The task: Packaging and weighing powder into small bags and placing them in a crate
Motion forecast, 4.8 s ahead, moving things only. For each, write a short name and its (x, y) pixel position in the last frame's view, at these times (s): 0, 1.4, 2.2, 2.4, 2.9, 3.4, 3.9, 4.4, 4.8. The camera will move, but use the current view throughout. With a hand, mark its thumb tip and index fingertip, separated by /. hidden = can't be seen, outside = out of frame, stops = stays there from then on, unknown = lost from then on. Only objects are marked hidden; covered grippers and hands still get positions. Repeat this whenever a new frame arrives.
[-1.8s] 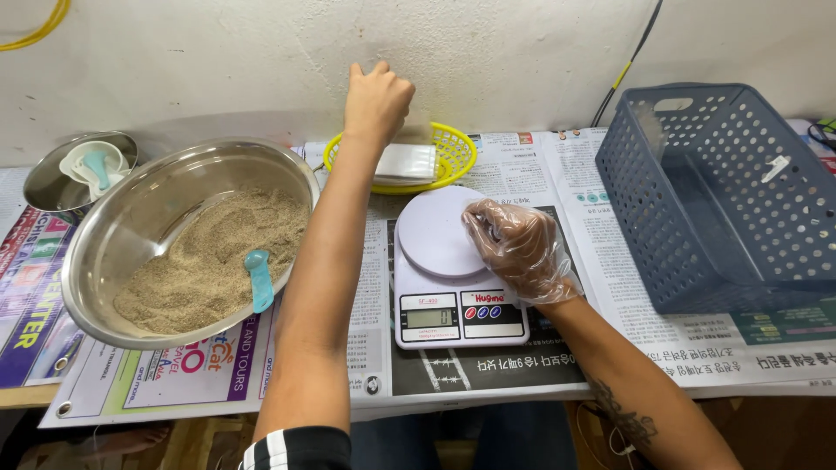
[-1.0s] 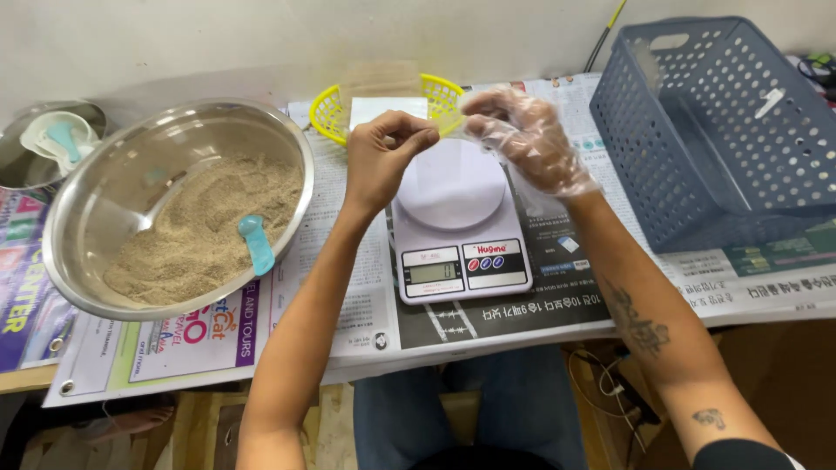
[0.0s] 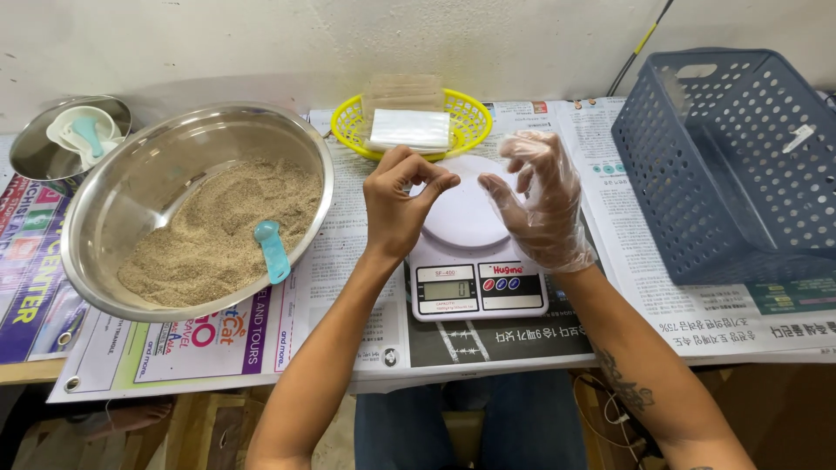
small clear plastic bag: (460, 193) (465, 194) (469, 173) (465, 175) (449, 236) (146, 182) (122, 184) (124, 182) (131, 183)
light blue measuring scoop: (272, 249) (272, 249) (272, 249) (272, 249) (272, 249) (246, 250) (223, 200) (261, 151) (269, 155)
left hand: (459, 174)/(447, 175) (454, 202)/(448, 190) (446, 182)/(435, 177) (444, 183)/(436, 178) (427, 234)/(418, 227) (145, 182)/(137, 202) (131, 184)/(120, 196) (133, 183)/(125, 197) (141, 184)/(130, 197)
right hand: (479, 173)/(502, 153) (450, 210)/(447, 191) (496, 165)/(499, 162) (486, 168)/(496, 173) (443, 193)/(436, 184) (257, 276)/(205, 296) (184, 196)/(194, 199) (235, 138)/(250, 134) (247, 144)/(246, 147)

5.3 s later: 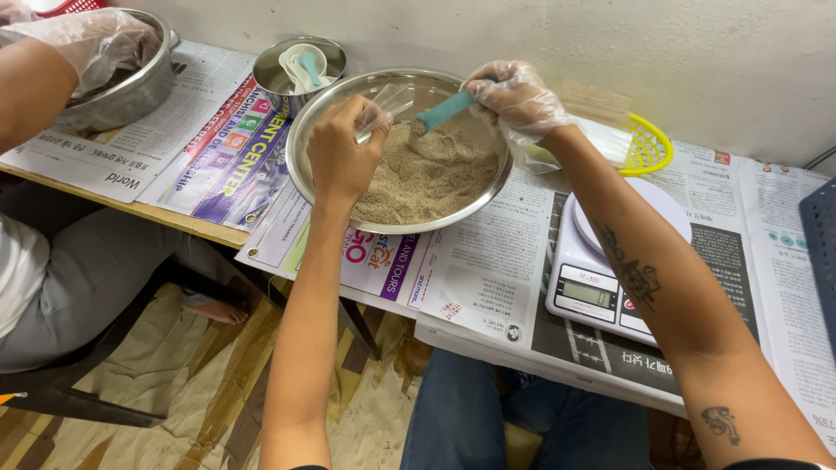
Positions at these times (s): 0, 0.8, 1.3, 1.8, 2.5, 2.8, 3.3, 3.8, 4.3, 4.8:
small clear plastic bag: (385, 111) (390, 115) (382, 107) (370, 101) (396, 122) (385, 129) (391, 122) (373, 117) (603, 107) (669, 182)
light blue measuring scoop: (447, 108) (442, 82) (437, 57) (458, 135) (457, 76) (416, 109) (458, 70) (438, 189) stops
left hand: (389, 117)/(378, 124) (395, 129)/(379, 140) (406, 130)/(396, 137) (397, 120)/(387, 129) (412, 152)/(392, 150) (414, 150)/(400, 148) (408, 152)/(394, 145) (365, 88)/(390, 92) (615, 114)/(625, 78) (654, 195)/(651, 171)
right hand: (469, 86)/(464, 91) (482, 61)/(479, 65) (482, 35)/(477, 46) (469, 106)/(459, 116) (503, 43)/(488, 52) (439, 92)/(425, 86) (527, 60)/(512, 59) (445, 184)/(448, 169) (603, 140)/(604, 133) (677, 187)/(678, 178)

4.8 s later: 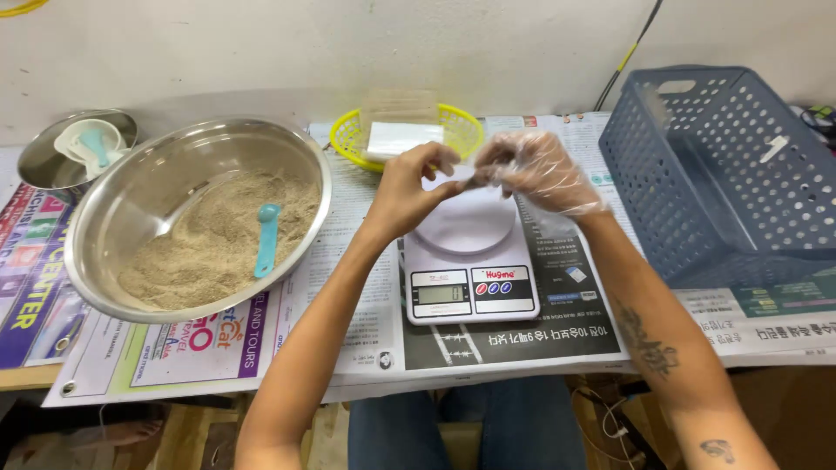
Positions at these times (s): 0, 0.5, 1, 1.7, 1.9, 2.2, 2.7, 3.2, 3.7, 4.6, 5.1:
small clear plastic bag: (464, 172) (458, 189) (455, 180) (458, 185) (458, 185) (462, 192) (457, 196) (458, 195) (458, 195) (465, 201) (418, 184)
left hand: (464, 183)/(454, 162) (460, 203)/(456, 183) (463, 199)/(454, 175) (455, 189)/(450, 188) (456, 182)/(453, 184) (453, 190)/(450, 180) (445, 200)/(436, 159) (429, 164)/(423, 152) (430, 163)/(424, 155) (466, 191)/(459, 187) (453, 200)/(448, 183)
right hand: (473, 174)/(472, 164) (463, 195)/(465, 182) (463, 187)/(470, 182) (466, 185)/(469, 180) (466, 186)/(471, 164) (470, 191)/(474, 164) (470, 198)/(481, 172) (495, 157)/(505, 155) (495, 159)/(504, 157) (470, 186)/(483, 150) (447, 165)/(453, 148)

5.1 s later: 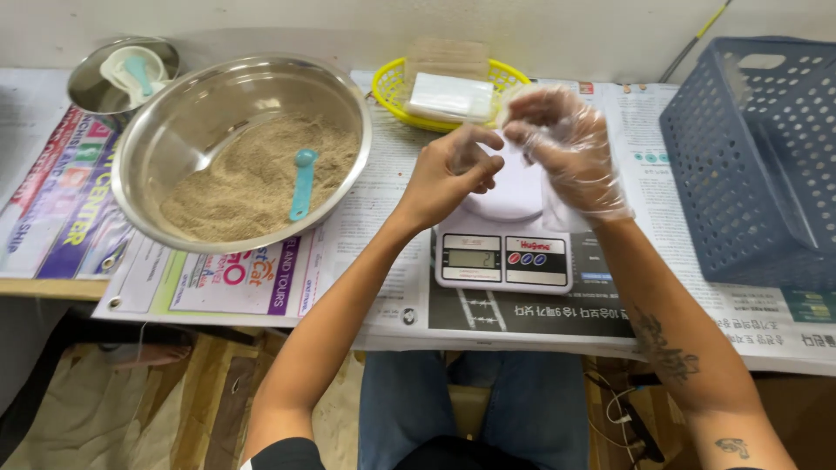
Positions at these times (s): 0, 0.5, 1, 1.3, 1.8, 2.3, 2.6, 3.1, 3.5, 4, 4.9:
small clear plastic bag: (470, 146) (222, 105) (194, 120) (201, 109) (185, 108) (201, 113) (209, 117) (216, 123) (224, 133) (227, 130) (234, 113)
light blue measuring scoop: (303, 184) (303, 184) (284, 191) (277, 191) (266, 170) (311, 122) (316, 119) (254, 71) (245, 104) (237, 128) (282, 95)
left hand: (506, 167)/(502, 149) (252, 117)/(217, 118) (218, 123)/(209, 122) (206, 116)/(217, 124) (220, 116)/(199, 124) (245, 134)/(215, 122) (252, 141)/(224, 126) (252, 145)/(227, 126) (251, 160)/(238, 115) (240, 158)/(233, 99) (230, 147)/(241, 106)
right hand: (506, 128)/(514, 110) (307, 175)/(306, 182) (252, 209)/(250, 203) (253, 209)/(249, 198) (233, 172)/(231, 177) (302, 102)/(285, 77) (298, 95)/(285, 89) (265, 47)/(261, 51) (230, 82)/(227, 77) (232, 116)/(227, 121) (314, 82)/(317, 84)

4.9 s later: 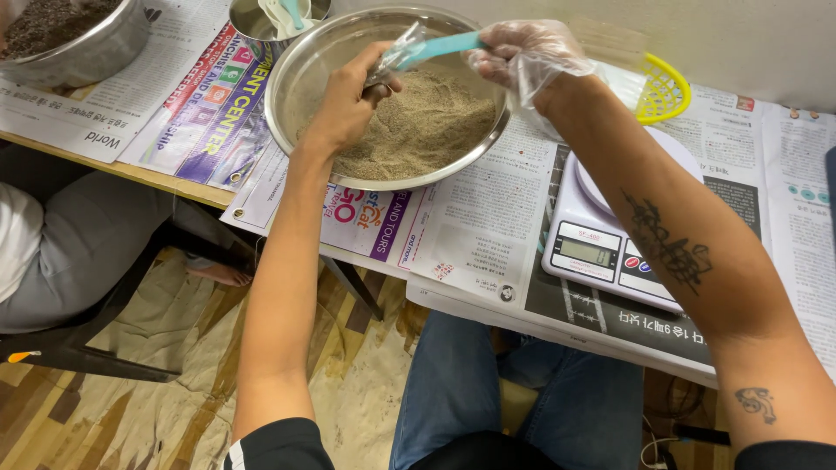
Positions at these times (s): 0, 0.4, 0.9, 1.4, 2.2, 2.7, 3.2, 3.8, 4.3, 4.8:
small clear plastic bag: (395, 56) (350, 46) (363, 42) (613, 37) (666, 130) (662, 154) (652, 164) stops
light blue measuring scoop: (435, 48) (450, 46) (409, 158) stops
left hand: (381, 89)/(406, 50) (364, 78)/(363, 32) (353, 33)/(387, 28) (601, 72)/(604, 42) (664, 138)/(661, 124) (653, 156)/(657, 139) (629, 115)/(632, 99) (617, 103)/(621, 102) (617, 105)/(620, 104) (622, 138)/(622, 130)
right hand: (484, 38)/(486, 40) (493, 39)/(493, 61) (434, 123)/(440, 134) (632, 56)/(635, 57) (668, 132)/(675, 126) (680, 150)/(698, 139) (666, 171)/(689, 150) (721, 126)/(730, 144) (720, 127)/(728, 145) (710, 134)/(721, 137)

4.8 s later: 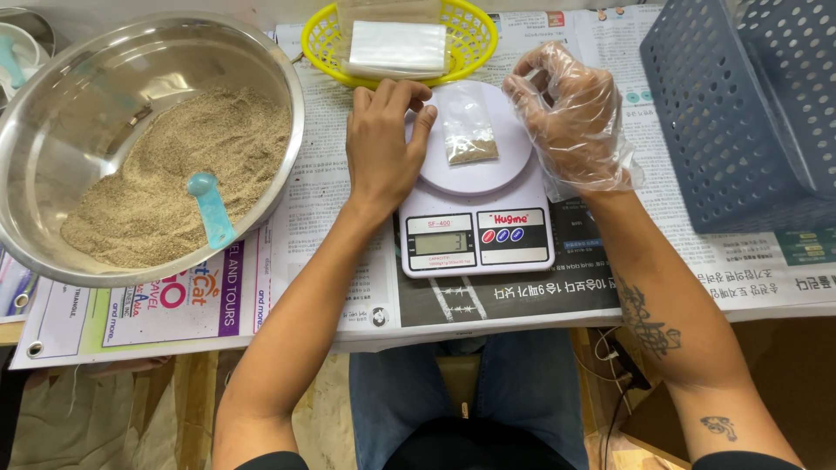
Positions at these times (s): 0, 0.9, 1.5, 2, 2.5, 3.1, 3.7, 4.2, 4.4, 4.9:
small clear plastic bag: (468, 131) (468, 131) (458, 132) (454, 123) (479, 93) (491, 98) outside (801, 53) (795, 53) (725, 77)
left hand: (431, 109)/(429, 99) (454, 117)/(446, 93) (441, 139)/(404, 110) (441, 101)/(440, 94) (460, 110)/(448, 80) (464, 114)/(452, 85) (835, 13)/outside (800, 46)/(822, 2) (758, 26)/(765, 40) (716, 26)/(716, 32)
right hand: (509, 80)/(521, 80) (499, 97)/(501, 92) (483, 119)/(486, 86) (467, 116)/(481, 74) (486, 104)/(488, 91) (497, 106)/(500, 96) outside (825, 75)/(817, 72) (829, 85)/(835, 75) (752, 142)/(772, 129)

